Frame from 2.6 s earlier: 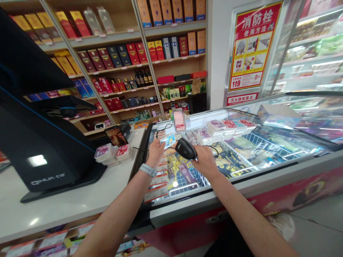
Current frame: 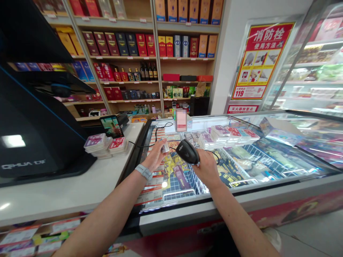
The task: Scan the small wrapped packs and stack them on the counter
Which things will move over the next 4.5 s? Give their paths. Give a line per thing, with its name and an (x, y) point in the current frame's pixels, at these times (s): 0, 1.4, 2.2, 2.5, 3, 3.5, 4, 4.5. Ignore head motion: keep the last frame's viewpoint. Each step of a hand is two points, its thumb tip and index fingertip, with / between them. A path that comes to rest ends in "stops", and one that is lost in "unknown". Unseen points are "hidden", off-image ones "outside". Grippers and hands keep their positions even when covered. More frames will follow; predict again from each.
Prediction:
small blue and white wrapped pack: hidden (167, 143) (165, 137) stops

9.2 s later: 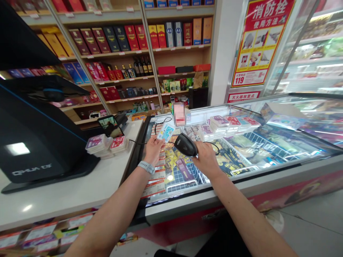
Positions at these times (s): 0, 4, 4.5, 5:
small blue and white wrapped pack: (166, 133) (210, 128) stops

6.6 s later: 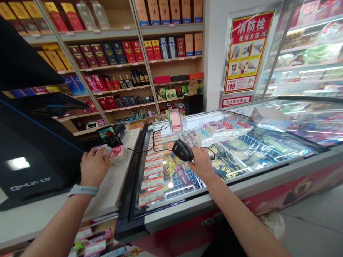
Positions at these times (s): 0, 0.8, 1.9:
small purple and white wrapped pack: (100, 150) (144, 146) (164, 145)
left hand: (109, 155)/(108, 148) (144, 157)/(147, 154) (160, 145)/(159, 138)

